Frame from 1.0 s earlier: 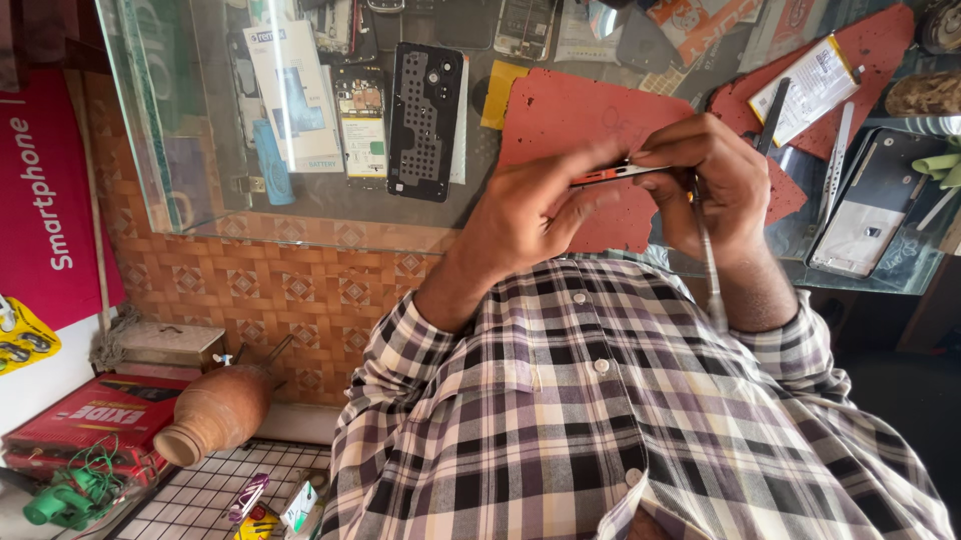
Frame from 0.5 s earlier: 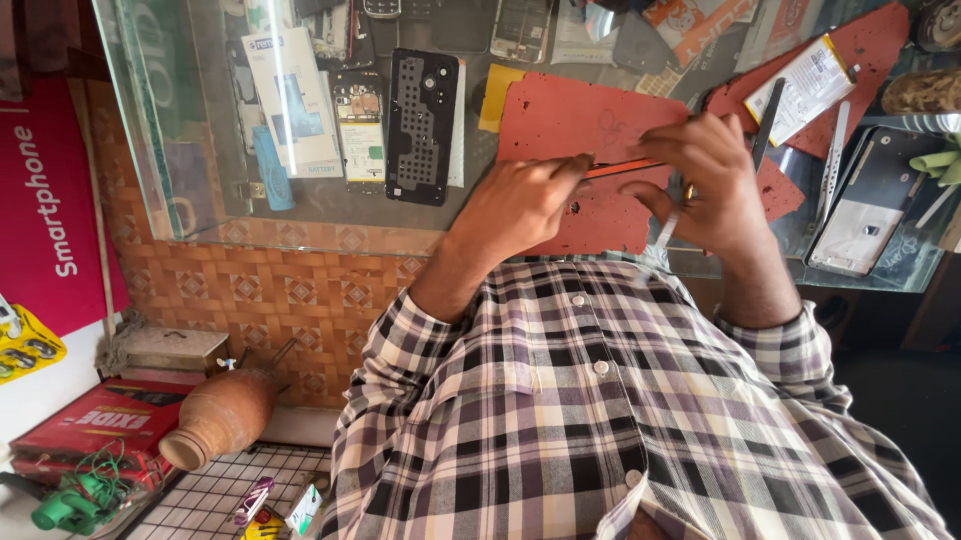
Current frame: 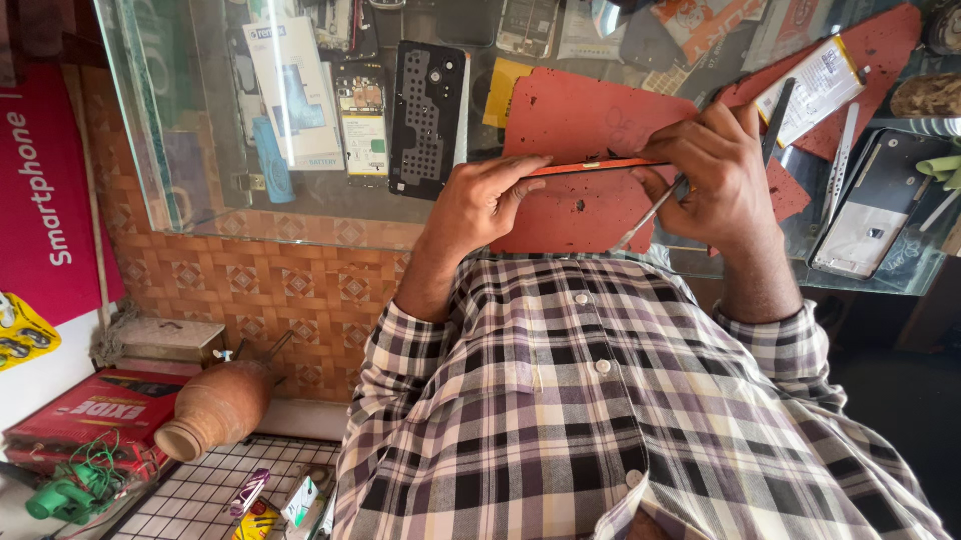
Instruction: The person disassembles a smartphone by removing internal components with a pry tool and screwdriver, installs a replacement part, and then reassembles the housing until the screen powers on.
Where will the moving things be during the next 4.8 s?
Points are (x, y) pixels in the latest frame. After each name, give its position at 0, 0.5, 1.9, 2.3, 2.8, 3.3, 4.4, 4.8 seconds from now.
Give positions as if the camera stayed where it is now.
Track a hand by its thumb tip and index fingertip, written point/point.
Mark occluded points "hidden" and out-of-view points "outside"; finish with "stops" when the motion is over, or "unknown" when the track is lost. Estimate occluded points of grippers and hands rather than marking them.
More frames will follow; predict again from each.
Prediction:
orange-edged smartphone with open back: (592, 166) (587, 185) (612, 158) (623, 200) (650, 155) (666, 155) (705, 166) (710, 154)
thin metal pry tool: (658, 207) (677, 237) (722, 272) (758, 275) (762, 224) (757, 198) (830, 180) (783, 201)
left hand: (538, 185)/(547, 159) (564, 203)/(564, 162) (584, 199)/(603, 178) (565, 217)/(624, 179) (593, 185)/(616, 167) (594, 199)/(626, 164) (659, 239)/(651, 157) (663, 220)/(661, 151)
right hand: (634, 177)/(651, 159) (616, 182)/(638, 171) (692, 187)/(716, 209) (713, 199)/(737, 211) (701, 158)/(696, 102) (679, 159)/(702, 87) (718, 182)/(722, 128) (700, 203)/(697, 80)

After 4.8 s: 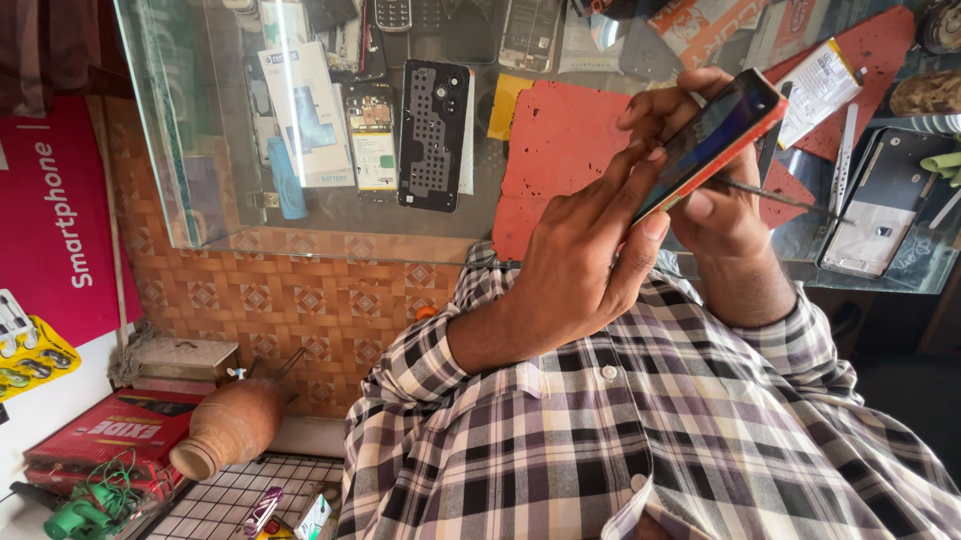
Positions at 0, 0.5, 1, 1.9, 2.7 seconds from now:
orange-edged smartphone with open back: (703, 154) (713, 155) (711, 150) (683, 131) (599, 161)
thin metal pry tool: (778, 197) (798, 201) (786, 194) (756, 172) (543, 126)
left hand: (660, 220)/(655, 153) (672, 233)/(661, 159) (666, 232)/(653, 158) (620, 203)/(655, 180) (572, 201)/(517, 146)
right hand: (696, 202)/(687, 83) (688, 219)/(696, 93) (693, 223)/(687, 98) (766, 199)/(680, 77) (593, 144)/(571, 113)

